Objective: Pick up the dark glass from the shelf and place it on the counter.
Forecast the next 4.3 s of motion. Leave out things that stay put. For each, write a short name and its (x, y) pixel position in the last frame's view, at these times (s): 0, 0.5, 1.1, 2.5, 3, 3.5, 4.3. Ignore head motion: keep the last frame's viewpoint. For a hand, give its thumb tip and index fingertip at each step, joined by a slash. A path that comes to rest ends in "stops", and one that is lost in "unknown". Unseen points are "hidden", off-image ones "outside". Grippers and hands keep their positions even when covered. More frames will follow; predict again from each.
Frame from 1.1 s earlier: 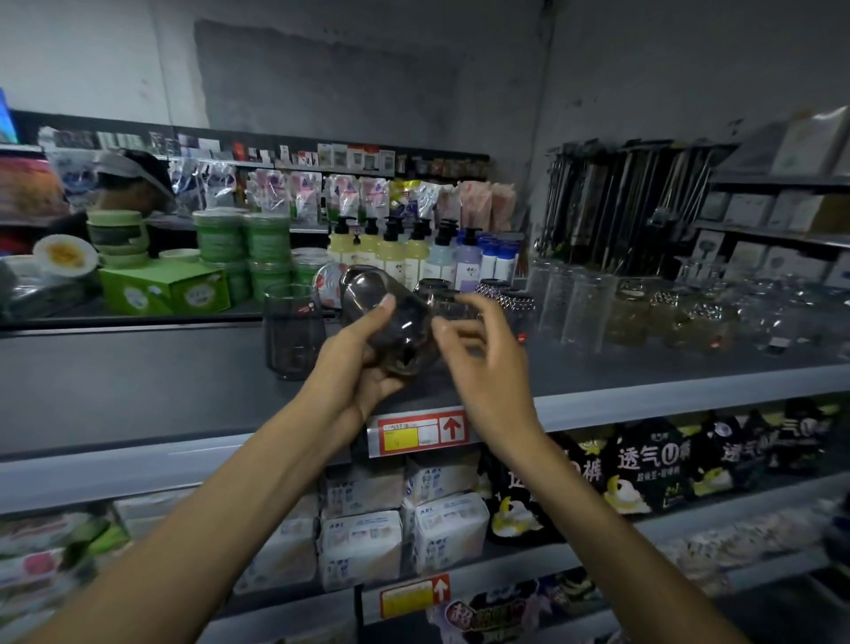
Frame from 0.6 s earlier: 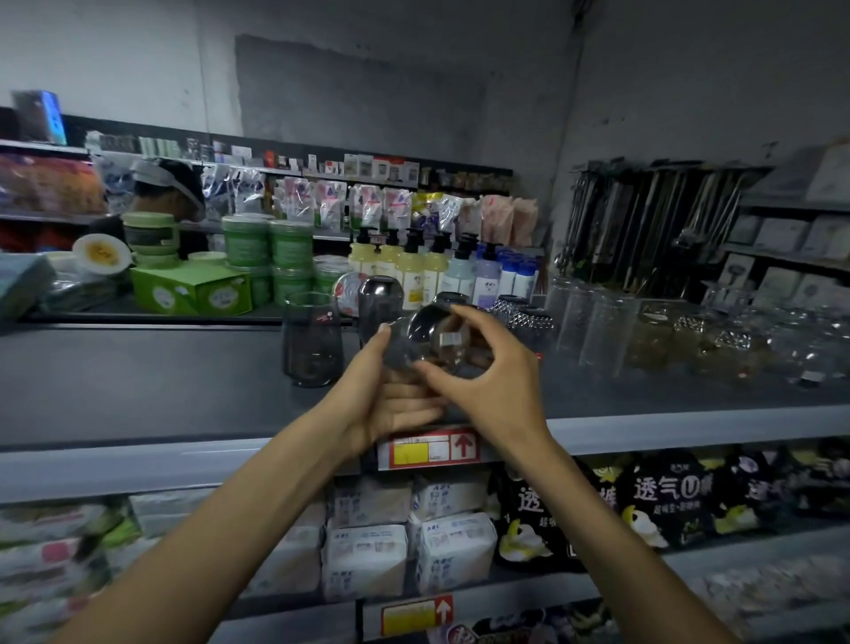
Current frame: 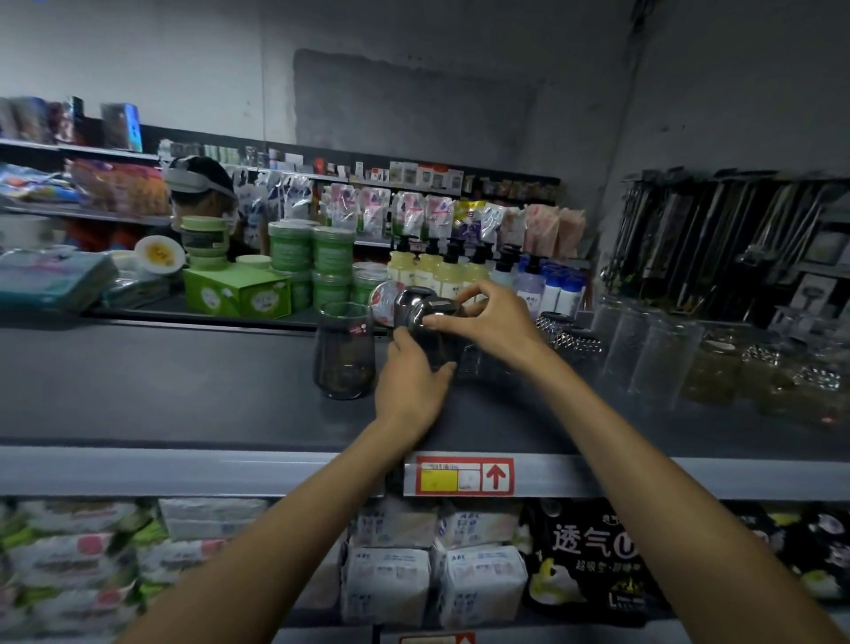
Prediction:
left hand: (451, 365)/(413, 337) (439, 363)/(406, 336) (441, 357)/(394, 330) (448, 362)/(406, 339) (442, 358)/(403, 336) (440, 356)/(400, 330) (411, 386)/(401, 340)
right hand: (424, 323)/(457, 306) (429, 337)/(444, 304) (421, 331)/(443, 306) (410, 286)/(417, 284) (447, 295)/(439, 289) (431, 313)/(437, 295) (439, 319)/(427, 293)

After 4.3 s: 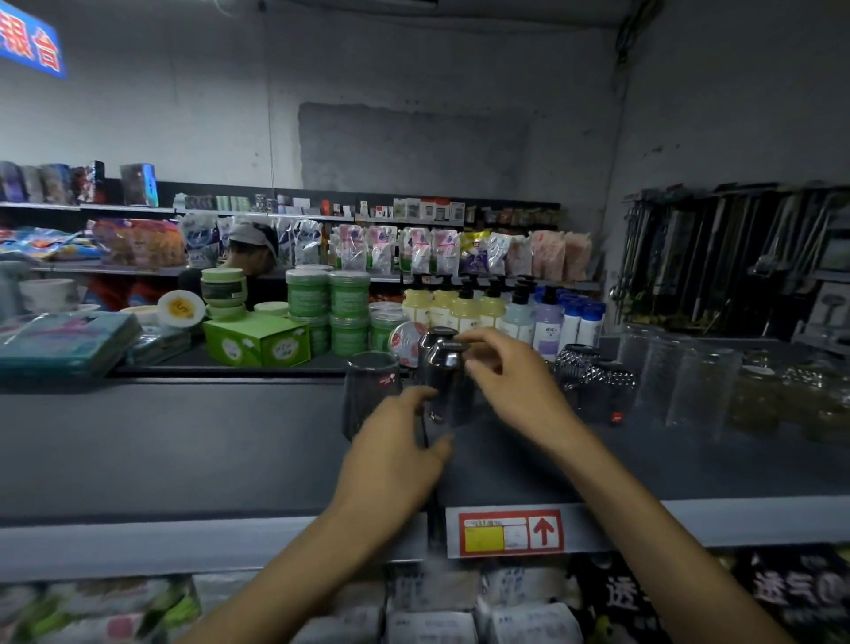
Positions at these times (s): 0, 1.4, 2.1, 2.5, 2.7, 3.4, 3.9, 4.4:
dark smoky glass tumbler: (448, 381) (452, 357) stops
dark smoky glass tumbler: (371, 390) (470, 382) (464, 397) stops
left hand: (448, 436)/(434, 388) (417, 387)/(422, 386) (473, 451)/(455, 417) (473, 437)/(444, 417) (480, 439)/(447, 408) (484, 437)/(448, 404) (477, 430)/(439, 372) (467, 425)/(450, 362)
right hand: (470, 363)/(455, 338) (441, 422)/(482, 350) (432, 398)/(483, 359) (467, 402)/(485, 370) (469, 406)/(486, 374) (479, 404)/(498, 384) (474, 417)/(499, 370) (476, 416)/(492, 368)

